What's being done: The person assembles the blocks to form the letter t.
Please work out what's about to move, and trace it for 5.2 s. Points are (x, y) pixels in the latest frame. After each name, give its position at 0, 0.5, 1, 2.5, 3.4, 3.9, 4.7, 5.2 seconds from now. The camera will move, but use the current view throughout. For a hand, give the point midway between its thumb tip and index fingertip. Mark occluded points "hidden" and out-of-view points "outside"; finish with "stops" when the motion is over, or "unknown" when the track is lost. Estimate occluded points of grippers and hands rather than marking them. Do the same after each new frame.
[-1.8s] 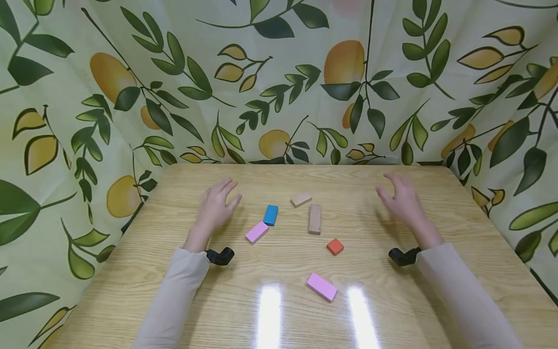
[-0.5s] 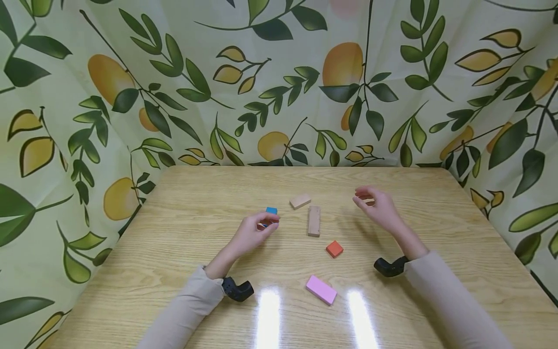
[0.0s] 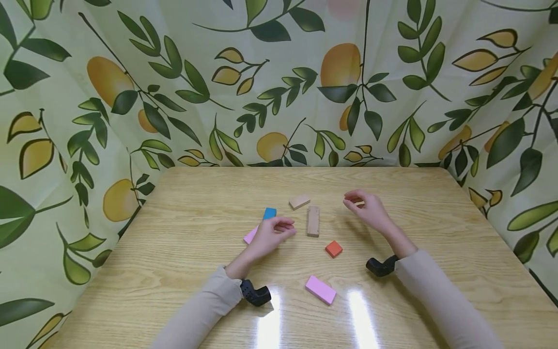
long plain wooden block: (313, 221) (313, 221) (313, 221) (311, 221) (301, 223) stops
left hand: (298, 229) (309, 226) (315, 224) (315, 228) (305, 230) stops
right hand: (349, 199) (341, 203) (334, 204) (323, 200) (313, 199) stops

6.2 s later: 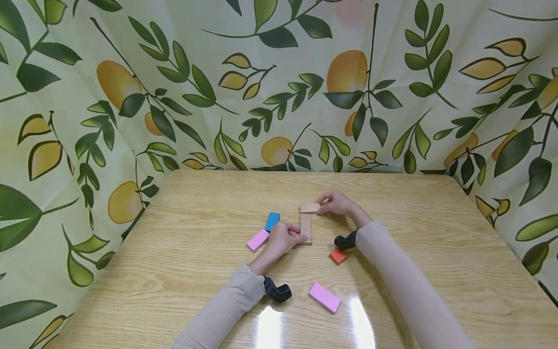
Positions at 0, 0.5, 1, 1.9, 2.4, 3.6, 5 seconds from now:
left hand: (307, 238) (307, 238) (307, 238) (307, 237) (305, 237) (278, 219) (275, 223)
right hand: (320, 209) (323, 210) (324, 211) (325, 212) (326, 212) (330, 211) (316, 227)

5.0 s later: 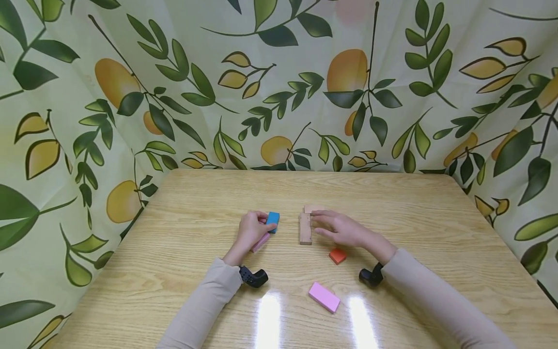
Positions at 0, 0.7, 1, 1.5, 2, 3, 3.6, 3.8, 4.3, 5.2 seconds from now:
blue block: (273, 222) (273, 222) (273, 221) (275, 220) (276, 219) (279, 217) (281, 216) (282, 215) (284, 214) (286, 213)
left hand: (275, 223) (275, 223) (276, 223) (278, 222) (278, 221) (282, 219) (284, 217) (285, 217) (286, 215) (288, 213)

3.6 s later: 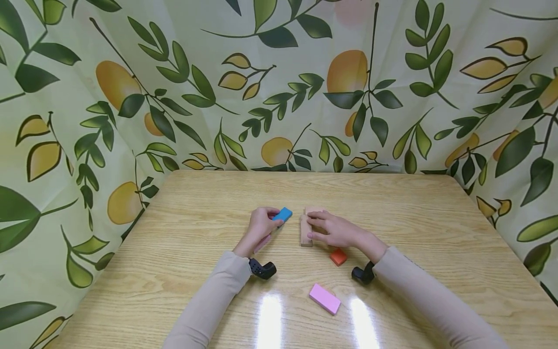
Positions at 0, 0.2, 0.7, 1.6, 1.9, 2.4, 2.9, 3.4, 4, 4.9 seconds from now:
blue block: (282, 217) (282, 216) (284, 215) (287, 214) (287, 214) (289, 213) (291, 211) stops
left hand: (284, 218) (285, 218) (287, 216) (288, 214) (289, 214) (290, 212) (291, 210) stops

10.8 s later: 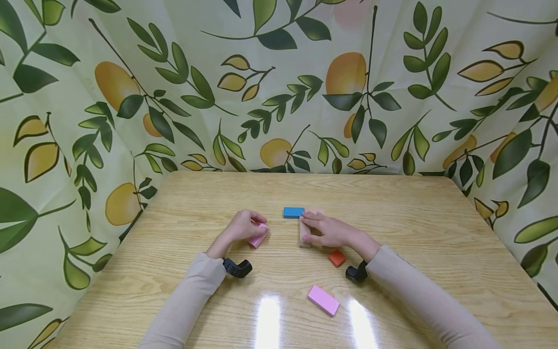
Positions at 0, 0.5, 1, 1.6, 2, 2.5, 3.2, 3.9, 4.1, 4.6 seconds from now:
pink block: (258, 238) (259, 235) (260, 231) (262, 226) (264, 224) (264, 221) (265, 214) (269, 210) (270, 208) (271, 205)
left hand: (268, 229) (269, 230) (266, 224) (265, 218) (266, 216) (265, 214) (266, 207) (270, 202) stops

